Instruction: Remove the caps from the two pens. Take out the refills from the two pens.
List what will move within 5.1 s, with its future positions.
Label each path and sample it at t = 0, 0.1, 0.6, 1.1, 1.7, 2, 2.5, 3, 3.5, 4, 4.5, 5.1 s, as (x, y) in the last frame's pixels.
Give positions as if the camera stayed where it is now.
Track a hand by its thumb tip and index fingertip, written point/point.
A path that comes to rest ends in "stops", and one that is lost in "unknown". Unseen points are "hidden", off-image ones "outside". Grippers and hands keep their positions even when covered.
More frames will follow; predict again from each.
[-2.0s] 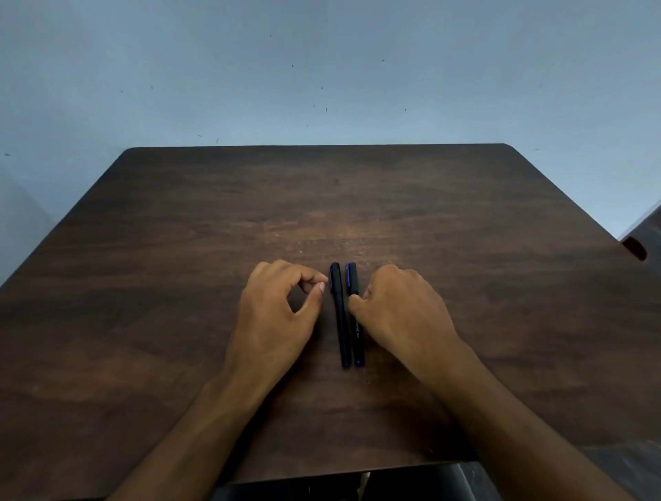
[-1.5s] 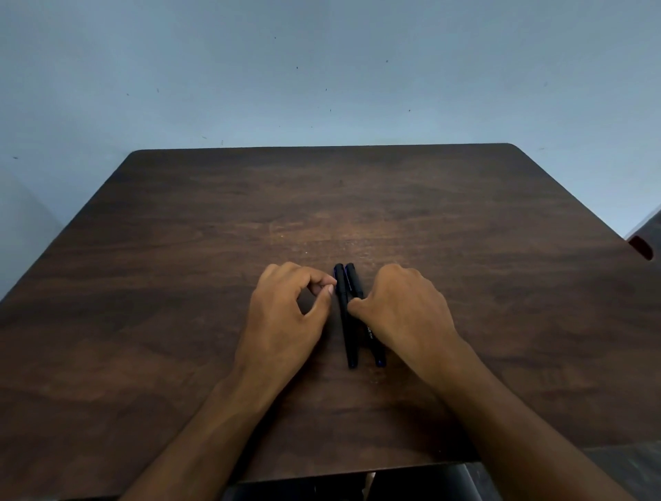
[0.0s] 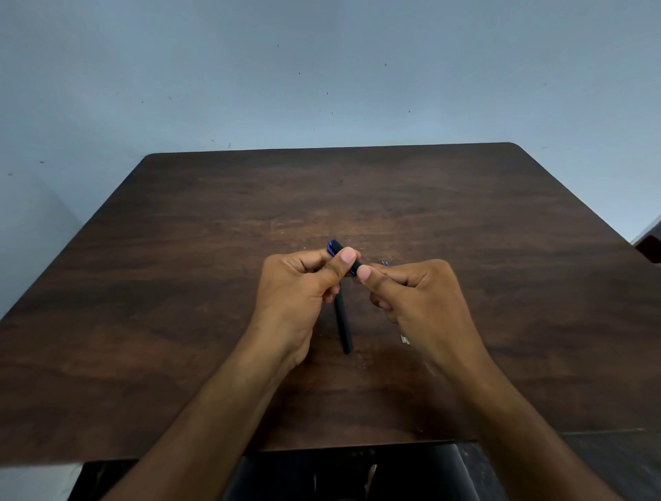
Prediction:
black pen barrel: (360, 275) (361, 275) (361, 274) (376, 287) (394, 302) (394, 303) (481, 316) (505, 330) (495, 333) (435, 329) (407, 324) (414, 315)
black pen cap with blue clip: (340, 253) (340, 255) (340, 252) (336, 248) (342, 250) (327, 244) (411, 270) (439, 278) (431, 279) (435, 269) stops
black and blue pen tip section: hidden hidden hidden hidden (368, 275) (363, 271) (446, 256) (473, 274) (463, 276) (409, 271) (377, 268) (377, 260)
left hand: (351, 252)/(358, 259) (350, 253)/(357, 260) (352, 248)/(357, 259) (355, 253)/(351, 261) (354, 253)/(342, 251) (334, 243)/(323, 243) (420, 264)/(403, 266) (452, 260)/(430, 271) (442, 263)/(427, 271) (392, 260)/(400, 255) (377, 260)/(385, 258) (375, 256)/(388, 248)
right hand: (363, 263)/(370, 300) (363, 262)/(368, 298) (363, 265)/(363, 293) (357, 259)/(367, 292) (384, 277)/(371, 300) (385, 281)/(370, 299) (460, 273)/(448, 282) (474, 286)/(477, 298) (466, 290)/(469, 301) (418, 290)/(411, 295) (386, 287)/(378, 293) (385, 281)/(383, 274)

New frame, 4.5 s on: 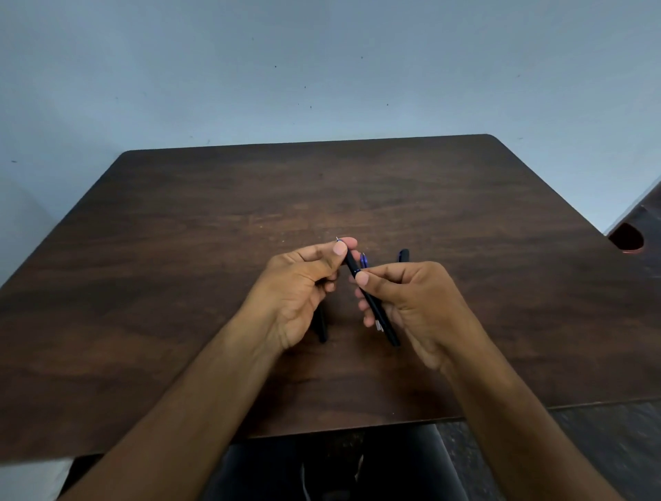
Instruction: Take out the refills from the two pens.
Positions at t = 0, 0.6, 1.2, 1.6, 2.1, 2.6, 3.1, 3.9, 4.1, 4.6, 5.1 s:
black pen barrel: (379, 312) (386, 303) (382, 304) (376, 303) (373, 304) (376, 301) (377, 300) (403, 301) (425, 308) (472, 311) (475, 316)
black and blue pen tip section: (349, 258) (349, 251) (344, 250) (336, 249) (334, 250) (339, 246) (340, 249) (348, 236) (355, 223) (401, 289) (401, 294)
blue ink refill: hidden hidden hidden hidden hidden hidden hidden (365, 261) (383, 259) (442, 247) (445, 252)
left hand: (348, 250)/(357, 249) (347, 246)/(360, 239) (342, 249)/(357, 237) (351, 234)/(350, 249) (352, 238)/(337, 253) (345, 243)/(345, 241) (338, 244)/(347, 237) (357, 225)/(351, 235) (365, 211)/(356, 224) (428, 272)/(398, 280) (432, 286)/(391, 275)
right hand: (359, 277)/(351, 283) (358, 271)/(356, 265) (352, 271)/(351, 264) (345, 271)/(347, 266) (344, 272)/(346, 266) (349, 270)/(349, 264) (347, 270)/(349, 263) (374, 261)/(372, 272) (394, 267)/(392, 280) (446, 257)/(448, 276) (449, 263)/(454, 283)

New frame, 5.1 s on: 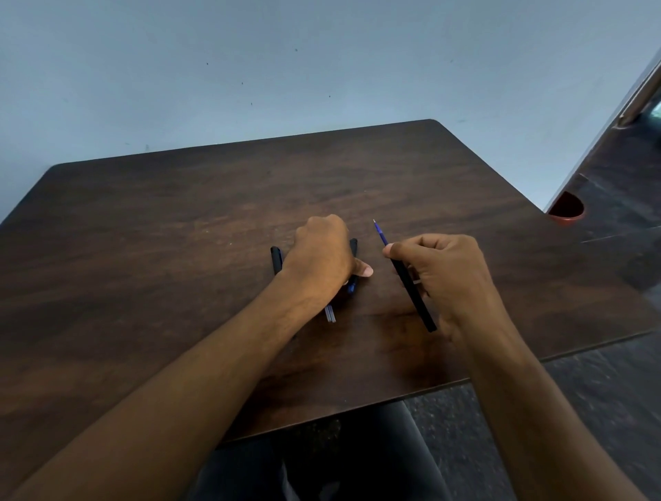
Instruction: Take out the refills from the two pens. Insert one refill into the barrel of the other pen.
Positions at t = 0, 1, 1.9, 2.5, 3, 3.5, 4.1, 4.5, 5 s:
black pen barrel: (415, 295) (327, 295) (257, 285) (188, 284) (179, 292) (181, 291) (263, 283) stops
blue ink refill: (382, 237) (328, 235) (338, 209) (225, 294) (219, 303) (219, 303) hidden hidden hidden
left hand: (380, 271)/(340, 265) (334, 263)/(321, 259) (276, 266)/(268, 259) (195, 259)/(187, 257) (186, 266)/(179, 265) (190, 264)/(182, 262) (272, 260)/(268, 256) stops
right hand: (387, 246)/(393, 265) (325, 249)/(325, 260) (346, 196)/(347, 204) (221, 276)/(232, 281) (206, 281)/(219, 287) (202, 276)/(222, 288) (319, 253)/(339, 248) (318, 265)/(337, 252) (318, 265)/(335, 254)

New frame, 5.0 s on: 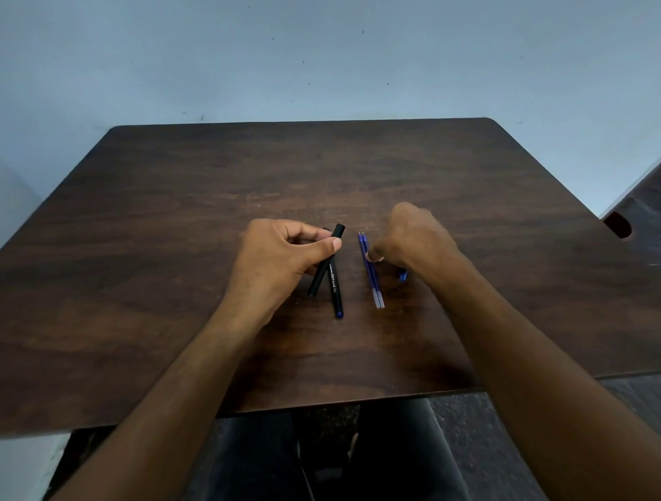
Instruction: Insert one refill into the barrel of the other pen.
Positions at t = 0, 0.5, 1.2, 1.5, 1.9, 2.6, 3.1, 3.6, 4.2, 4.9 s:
black pen barrel: (325, 262) (328, 265) (330, 264) (329, 258) (319, 254) (308, 242) stops
black and blue pen tip section: (403, 275) (403, 275) (403, 275) (403, 275) (403, 275) (403, 275) (403, 275) (403, 275) (405, 269) (399, 222)
blue ink refill: (374, 271) (375, 271) (380, 235) (394, 209) (395, 204) (360, 225) (352, 232) (360, 223) (357, 233) (355, 237)
left hand: (338, 240)/(334, 236) (342, 244)/(336, 238) (346, 250)/(342, 241) (344, 250)/(341, 242) (338, 253)/(341, 234) (325, 244)/(333, 228) (321, 245)/(327, 227) (324, 242)/(331, 219) (320, 245)/(331, 226) (320, 247)/(331, 228)
right hand: (367, 253)/(388, 244) (364, 248)/(382, 244) (374, 215)/(382, 226) (395, 198)/(403, 207) (398, 196)/(404, 208) (358, 230)/(357, 232) (372, 219)/(371, 223) (411, 191)/(407, 214) (386, 259)/(418, 274) (399, 225)/(389, 230)

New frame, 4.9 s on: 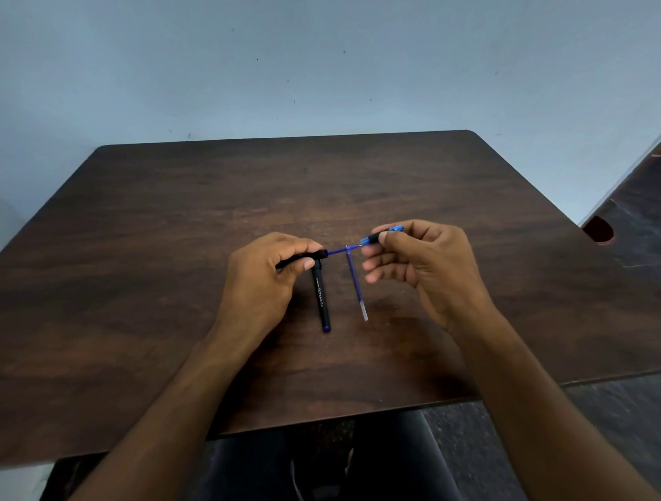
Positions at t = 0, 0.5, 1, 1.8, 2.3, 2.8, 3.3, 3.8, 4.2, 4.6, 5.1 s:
black pen barrel: (294, 258) (289, 258) (288, 256) (306, 253) (308, 255) (305, 258) (306, 258) (306, 258) (306, 257) (306, 257) (311, 259)
black and blue pen tip section: (380, 236) (377, 233) (371, 236) (365, 238) (352, 246) (347, 250) (345, 255) (345, 255) (341, 254) (341, 254) (346, 256)
right hand: (382, 237)/(373, 242) (380, 238)/(371, 237) (374, 238)/(367, 237) (369, 241)/(360, 239) (351, 251)/(348, 244) (345, 257)/(341, 249) (345, 233)/(348, 269) (355, 240)/(360, 259) (347, 244)/(355, 254) (350, 228)/(357, 269) (354, 236)/(363, 270)

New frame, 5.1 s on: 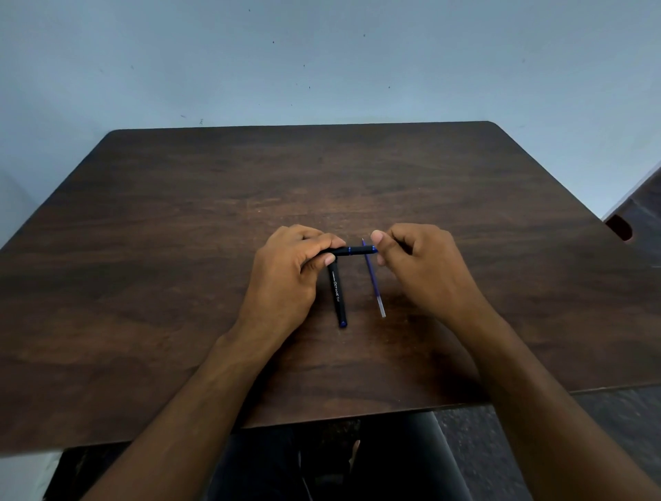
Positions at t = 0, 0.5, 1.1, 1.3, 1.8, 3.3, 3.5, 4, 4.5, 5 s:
black pen cap with blue clip: hidden hidden hidden hidden hidden (391, 245) (395, 241) (374, 244) (366, 245) (358, 250)
black and blue pen tip section: (365, 250) (361, 249) (361, 251) (359, 250) (361, 252) (357, 247) (356, 246) (352, 246) hidden hidden
right hand: (374, 229)/(383, 265) (369, 238)/(375, 252) (369, 245)/(373, 255) (366, 240)/(375, 264) (368, 238)/(380, 272) (393, 235)/(395, 236) (402, 230)/(402, 233) (386, 235)/(386, 236) (387, 241)/(384, 237) (376, 244)/(375, 245)

